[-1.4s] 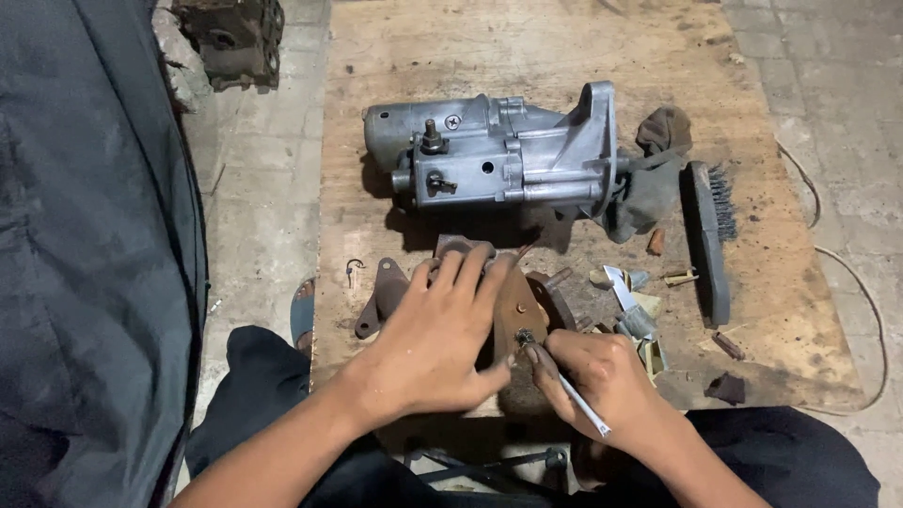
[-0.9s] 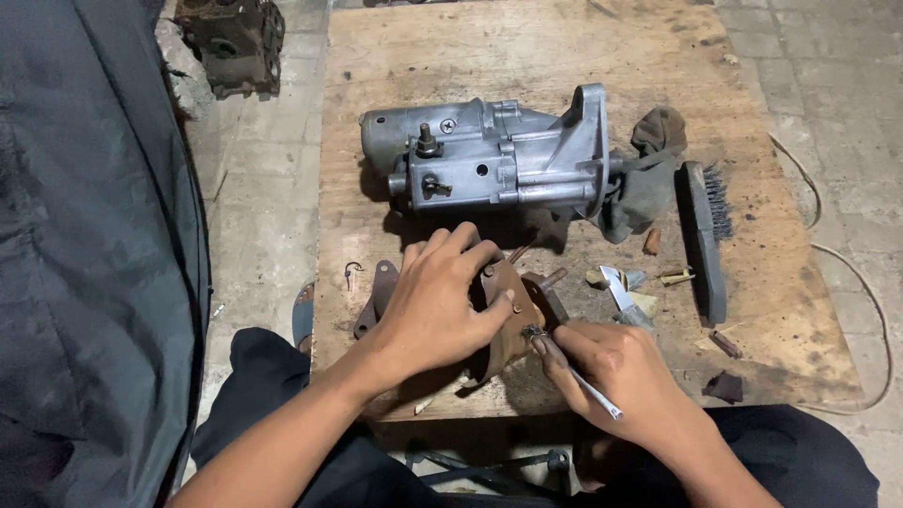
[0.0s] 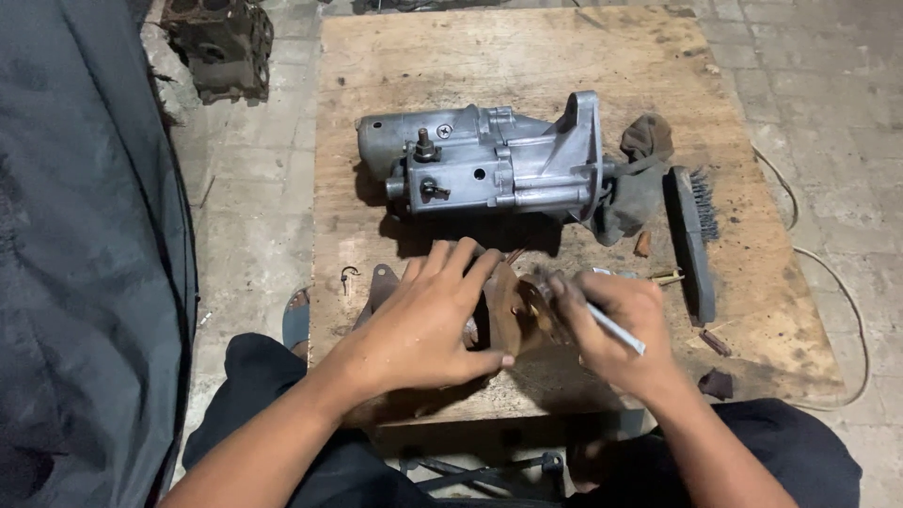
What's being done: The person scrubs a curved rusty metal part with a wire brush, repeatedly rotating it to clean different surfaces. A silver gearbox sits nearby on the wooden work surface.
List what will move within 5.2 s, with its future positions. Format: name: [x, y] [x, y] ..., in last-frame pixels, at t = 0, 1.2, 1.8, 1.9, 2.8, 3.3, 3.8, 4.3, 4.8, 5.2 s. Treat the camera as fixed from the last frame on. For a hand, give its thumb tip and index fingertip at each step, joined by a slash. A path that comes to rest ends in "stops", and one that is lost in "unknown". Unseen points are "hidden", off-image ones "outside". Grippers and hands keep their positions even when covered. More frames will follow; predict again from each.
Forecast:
small silver-handled wire brush: [593, 312] [588, 280] [568, 393] [577, 397] [557, 370] [553, 373] [560, 380] [563, 392] [588, 390] [587, 399]
left hand: [514, 366]/[503, 257] [490, 377]/[493, 255] stops
right hand: [559, 293]/[562, 325] [549, 260]/[572, 291] [557, 384]/[558, 365] [554, 374]/[561, 380] [533, 343]/[559, 360] [541, 341]/[551, 363] [546, 354]/[562, 367] [544, 368]/[563, 382] [558, 378]/[581, 392] [564, 414]/[578, 373]

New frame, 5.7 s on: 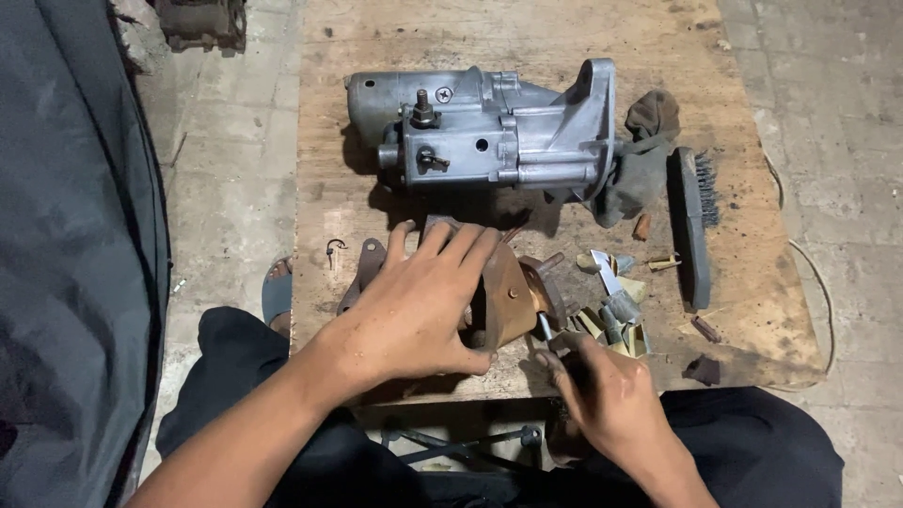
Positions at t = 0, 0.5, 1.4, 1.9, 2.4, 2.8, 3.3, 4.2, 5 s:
small silver-handled wire brush: [559, 349] [560, 346] [561, 335] [562, 339] [561, 330] [644, 305] [662, 283] [669, 290] [669, 290]
flat metal scraper blade: [605, 272] [605, 272] [605, 272] [605, 272] [605, 272] [605, 272] [612, 274] [560, 325] [560, 305]
right hand: [556, 371]/[570, 334] [557, 358]/[568, 356] [560, 343]/[572, 362] [567, 349]/[588, 377] [557, 348]/[573, 348] [634, 314]/[645, 309] [619, 295]/[635, 284] [562, 350]/[571, 323] [566, 346]/[563, 334]

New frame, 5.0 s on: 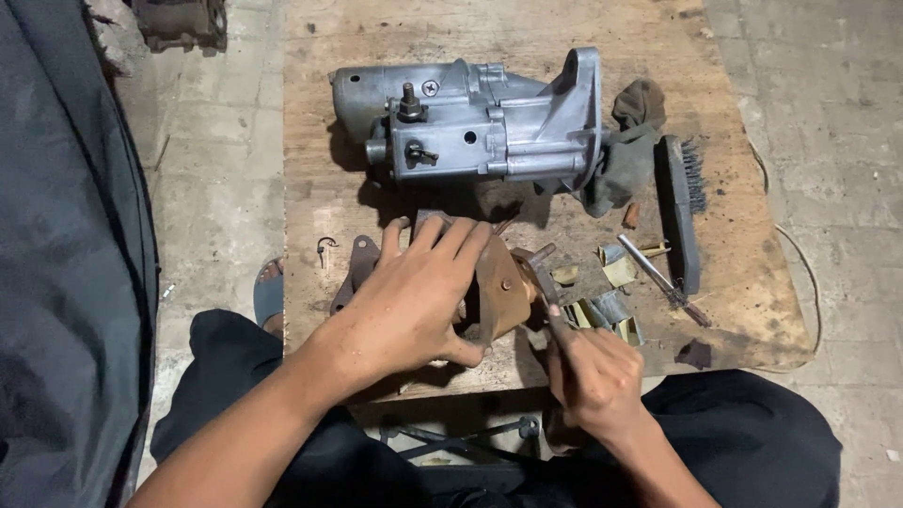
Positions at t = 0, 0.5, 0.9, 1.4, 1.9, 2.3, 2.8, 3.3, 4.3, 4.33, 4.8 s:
right hand: [555, 334]/[552, 322] [559, 339]/[554, 334] [569, 340]/[554, 328] [563, 330]/[554, 311] [555, 328]/[549, 315] [555, 335]/[556, 341] [567, 330]/[554, 310] [566, 322]/[544, 294] [580, 332]/[563, 313] [571, 333]/[560, 313] [562, 319]/[549, 302]

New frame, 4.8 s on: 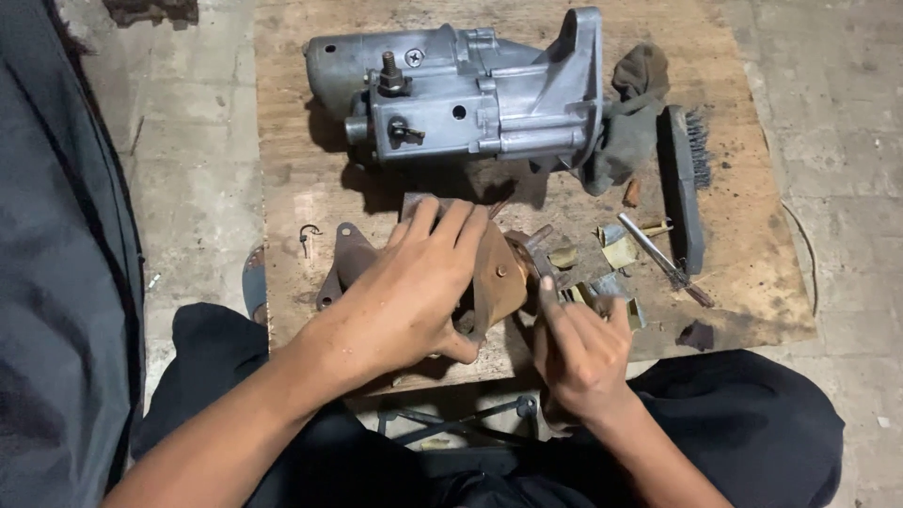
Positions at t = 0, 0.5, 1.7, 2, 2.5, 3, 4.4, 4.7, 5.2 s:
curved rusty metal part: [470, 270] [473, 269] [475, 270] [472, 269] [475, 278] [475, 279] [483, 310] [476, 286] [474, 287]
flat metal scraper blade: [543, 270] [547, 283] [548, 279] [544, 269] [573, 289] [578, 273] [578, 289] [587, 299] [548, 309]
left hand: [476, 368]/[483, 208] [474, 359]/[483, 211] [474, 353]/[484, 207] [476, 348]/[481, 204] [447, 349]/[474, 188] [436, 324]/[466, 202] [458, 368]/[484, 235] [446, 344]/[464, 191] [446, 344]/[464, 192]
right hand: [557, 302]/[544, 284] [547, 321]/[543, 308] [555, 317]/[549, 311] [561, 312]/[545, 287] [572, 314]/[590, 292] [578, 305]/[591, 276] [597, 311]/[601, 284] [604, 328]/[613, 302] [560, 347]/[560, 338]

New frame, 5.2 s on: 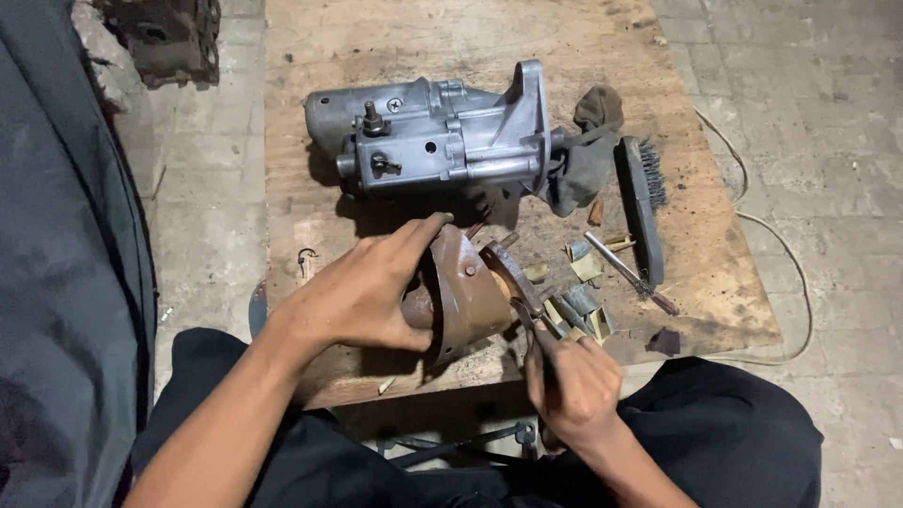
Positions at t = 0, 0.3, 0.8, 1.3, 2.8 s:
left hand: [432, 344]/[443, 211] [429, 342]/[440, 209] [427, 343]/[440, 213] [430, 342]/[460, 238] [432, 353]/[462, 240]
right hand: [537, 348]/[536, 340] [531, 339]/[540, 330] [528, 338]/[543, 335] [540, 330]/[558, 320] [537, 343]/[529, 321]

